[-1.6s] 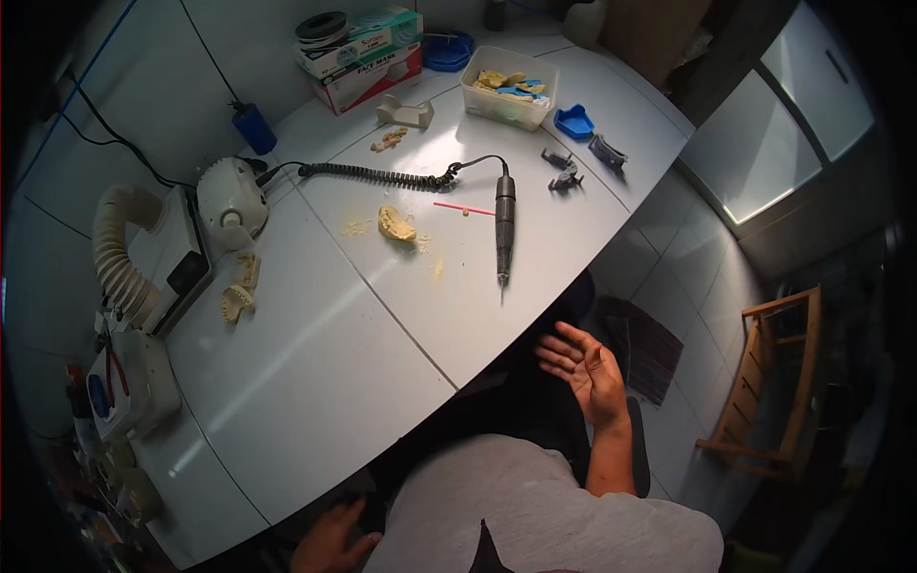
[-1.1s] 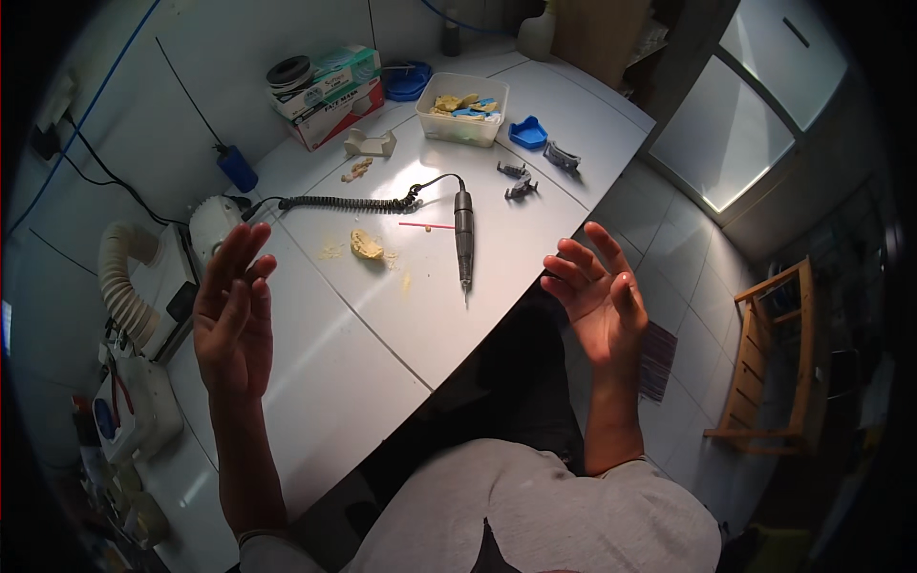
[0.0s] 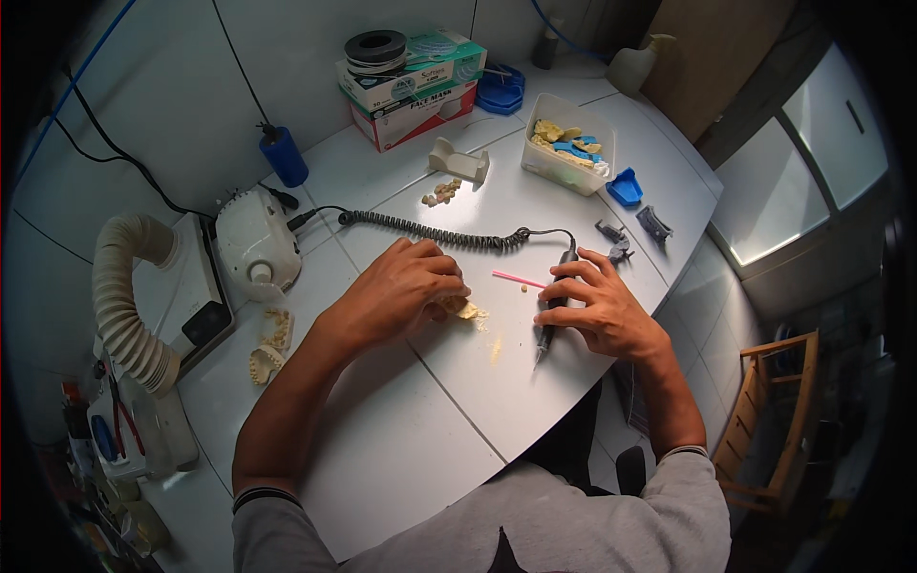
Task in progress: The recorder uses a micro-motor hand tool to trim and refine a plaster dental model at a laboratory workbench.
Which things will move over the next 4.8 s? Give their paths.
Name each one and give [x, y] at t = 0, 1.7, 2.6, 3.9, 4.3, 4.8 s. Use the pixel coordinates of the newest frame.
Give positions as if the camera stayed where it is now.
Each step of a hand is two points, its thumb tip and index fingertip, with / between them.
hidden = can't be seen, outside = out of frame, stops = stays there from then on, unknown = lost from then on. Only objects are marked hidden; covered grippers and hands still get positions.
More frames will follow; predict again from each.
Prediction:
yellow plaster dental model: [456, 305] [428, 269] [437, 275] stops
micro-motor handpiece with coiled cord: [557, 302] [501, 240] [503, 247] stops
left hand: [439, 320]/[463, 296] [439, 284]/[428, 254] [438, 293]/[434, 261] stops
right hand: [560, 317]/[537, 319] [461, 276]/[486, 247] [456, 280]/[497, 256] stops

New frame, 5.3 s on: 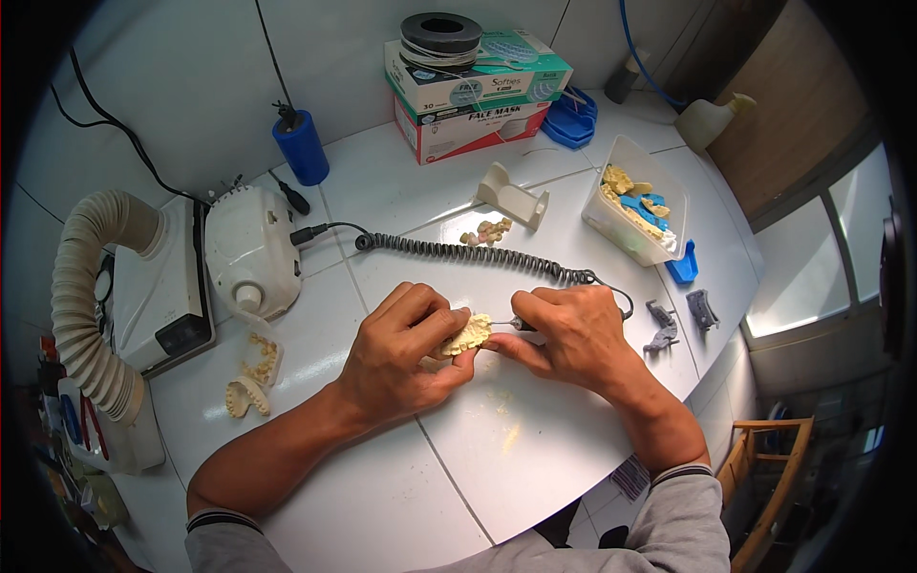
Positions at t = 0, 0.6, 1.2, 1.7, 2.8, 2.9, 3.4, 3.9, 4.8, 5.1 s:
yellow plaster dental model: [466, 335] [467, 335] [467, 335] [467, 334] [468, 335] [468, 335] [468, 332] [463, 312] [484, 318] [480, 321]
micro-motor handpiece with coiled cord: [542, 321] [542, 325] [541, 325] [542, 325] [541, 324] [540, 323] [541, 326] [559, 303] [558, 306] [554, 314]
left hand: [461, 352]/[465, 319] [460, 352]/[465, 320] [461, 352]/[465, 321] [462, 353]/[464, 322] [468, 353]/[466, 323] [468, 354]/[465, 322] [469, 349]/[466, 317] [467, 328]/[465, 305] [470, 359]/[491, 291] [468, 355]/[494, 290]
right hand: [485, 343]/[534, 326] [486, 345]/[534, 328] [486, 344]/[537, 330] [486, 342]/[535, 330] [488, 342]/[534, 330] [487, 342]/[534, 330] [488, 341]/[532, 329] [541, 304]/[536, 289] [493, 329]/[518, 282] [498, 330]/[505, 286]

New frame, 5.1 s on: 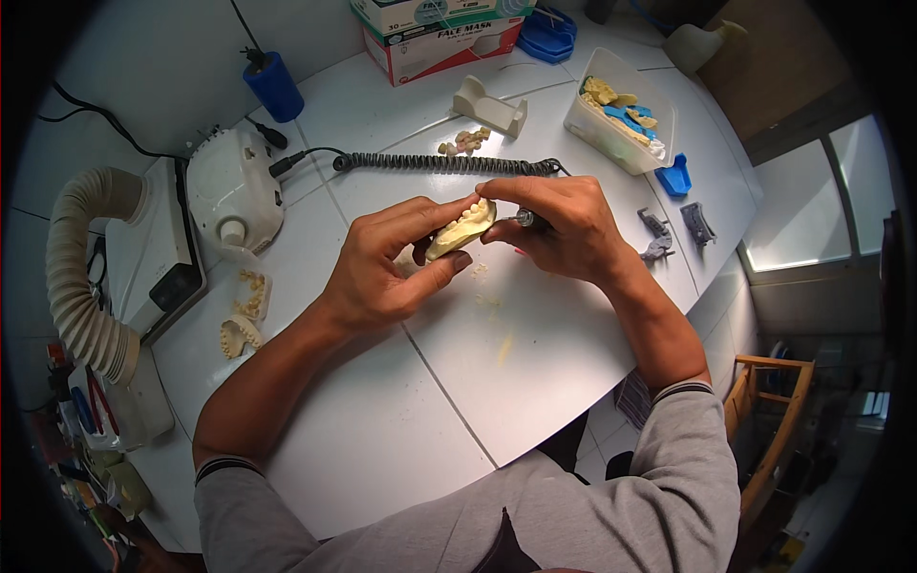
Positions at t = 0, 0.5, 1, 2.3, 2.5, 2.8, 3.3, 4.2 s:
yellow plaster dental model: [461, 231] [473, 230] [471, 243] [463, 248] stops
micro-motor handpiece with coiled cord: [537, 219] [539, 217] [538, 226] [528, 237] [532, 239] [531, 240] [530, 244] hidden
left hand: [453, 267]/[474, 198] [454, 277]/[481, 196] [463, 286]/[479, 192] [472, 296]/[473, 200] stops
right hand: [482, 240]/[484, 193] [490, 230]/[477, 180] [485, 242]/[481, 190] [471, 282]/[507, 238] [472, 284]/[512, 238] stops

